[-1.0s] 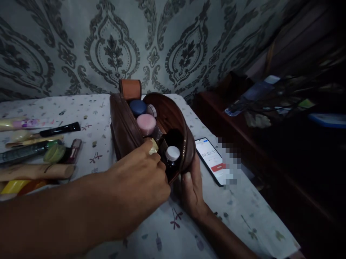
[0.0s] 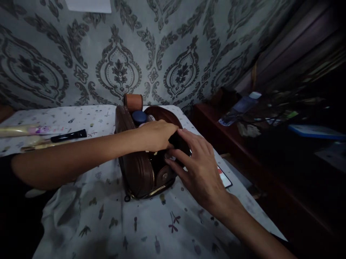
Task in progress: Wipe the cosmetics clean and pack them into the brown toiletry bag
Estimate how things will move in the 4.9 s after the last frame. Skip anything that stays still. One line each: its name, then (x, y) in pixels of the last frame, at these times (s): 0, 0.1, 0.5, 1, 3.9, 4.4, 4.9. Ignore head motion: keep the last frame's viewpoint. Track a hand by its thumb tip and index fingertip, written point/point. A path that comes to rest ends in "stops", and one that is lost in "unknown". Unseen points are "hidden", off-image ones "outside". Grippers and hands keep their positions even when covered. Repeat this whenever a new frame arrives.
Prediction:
dark bottle with white cap: (171, 156) (170, 156) (167, 156) (170, 155) (167, 158) (162, 156) (162, 156)
left hand: (171, 146)/(171, 138) (171, 147)/(168, 140) (167, 148)/(170, 142) (166, 149)/(171, 140) (163, 164)/(147, 172) unknown
right hand: (169, 157)/(168, 156) (168, 157)/(167, 156) (167, 158)/(165, 158) (169, 158)/(166, 155) (184, 168)/(188, 149) unknown

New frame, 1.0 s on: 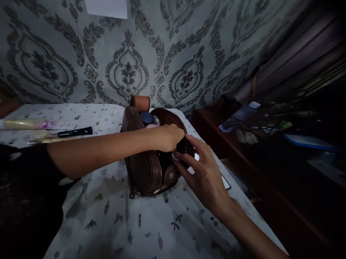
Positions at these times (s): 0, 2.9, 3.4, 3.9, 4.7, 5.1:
dark bottle with white cap: (176, 156) (174, 158) (169, 157) stops
left hand: (173, 150)/(177, 142) (174, 163)/(159, 170) unknown
right hand: (177, 159)/(174, 156) (190, 169)/(192, 152) unknown

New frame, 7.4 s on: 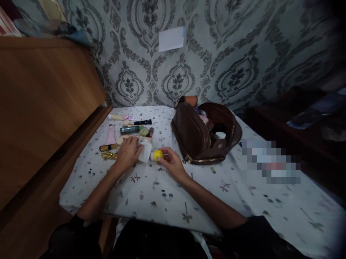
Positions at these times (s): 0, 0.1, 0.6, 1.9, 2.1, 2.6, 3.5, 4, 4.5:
light grey wiping cloth: (144, 150) (147, 148) (144, 145) (150, 167) (148, 159) (152, 156) (153, 162) (153, 165) (152, 158)
left hand: (141, 147)/(139, 142) (145, 149)/(143, 141) (145, 144)/(144, 143) (153, 149)/(155, 156) (151, 148)/(154, 155) (154, 151)/(156, 148) (159, 159)/(155, 149) (160, 160)/(152, 154) (158, 158)/(152, 156)
right hand: (157, 158)/(159, 151) (157, 159)/(158, 151) (157, 158)/(160, 151) (155, 167)/(154, 154) (155, 166)/(154, 154) (157, 160)/(159, 151) stops

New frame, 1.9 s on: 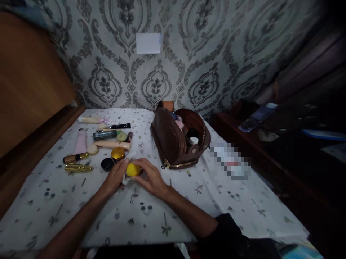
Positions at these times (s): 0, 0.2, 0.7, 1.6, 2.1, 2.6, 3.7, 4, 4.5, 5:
small jar with yellow lid: (132, 170) (132, 168) (137, 163) (136, 161) (137, 161) (141, 161) (139, 161) (137, 167) (141, 169) (139, 167)
light grey wiping cloth: (126, 178) (125, 168) (130, 164) (131, 171) (130, 174) (128, 167) (130, 170) (128, 169) (136, 166) (131, 165)
left hand: (129, 158)/(133, 164) (128, 156)/(132, 163) (130, 159)/(134, 155) (137, 168)/(132, 156) (137, 169)/(129, 163) (135, 166)/(129, 164) (132, 166)/(132, 165) (131, 163)/(131, 164) (135, 171)/(140, 168) (132, 167)/(134, 164)
right hand: (132, 179)/(131, 163) (131, 177)/(130, 163) (135, 169)/(137, 158) (135, 169)/(137, 156) (134, 168)/(137, 158) (135, 168)/(140, 158) (136, 167)/(136, 157) (133, 174)/(132, 159) (133, 176)/(133, 167) (131, 175)/(132, 164)

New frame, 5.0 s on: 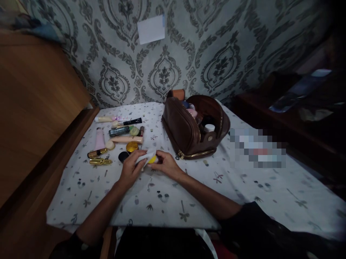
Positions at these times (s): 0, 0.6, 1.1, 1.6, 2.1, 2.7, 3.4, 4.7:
small jar with yellow lid: (152, 159) (151, 164) (150, 162) (152, 159) (176, 140) (208, 128) (209, 137) (200, 139)
light grey wiping cloth: (145, 158) (148, 160) (141, 163) (137, 160) (133, 161) stops
left hand: (145, 159)/(148, 156) (147, 162)/(152, 159) (148, 156)/(146, 159) (145, 157)/(140, 147) (179, 143)/(174, 133) (205, 131)/(208, 124) (205, 139)/(206, 136) (196, 142)/(191, 140)
right hand: (146, 166)/(146, 157) (147, 168)/(151, 161) (145, 169)/(151, 159) (144, 168)/(152, 155) (205, 140)/(202, 129) (224, 157)/(221, 146) (224, 164)/(225, 148) (223, 167)/(216, 153)

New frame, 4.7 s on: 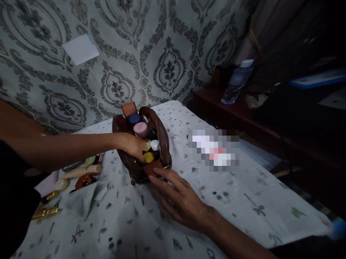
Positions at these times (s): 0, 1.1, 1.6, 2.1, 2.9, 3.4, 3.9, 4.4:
left hand: (143, 162)/(140, 160) (149, 162)/(149, 153) (147, 162)/(148, 156) (142, 153)/(144, 146) (103, 180)/(107, 174) (112, 193)/(118, 189) (91, 221)/(99, 218) (84, 206)/(90, 197)
right hand: (162, 192)/(151, 178) (162, 195)/(150, 179) (162, 196)/(149, 180) (162, 195)/(149, 185) (164, 193)/(152, 192) (155, 194)/(149, 195) (153, 192)/(149, 192) (152, 192)/(150, 189)

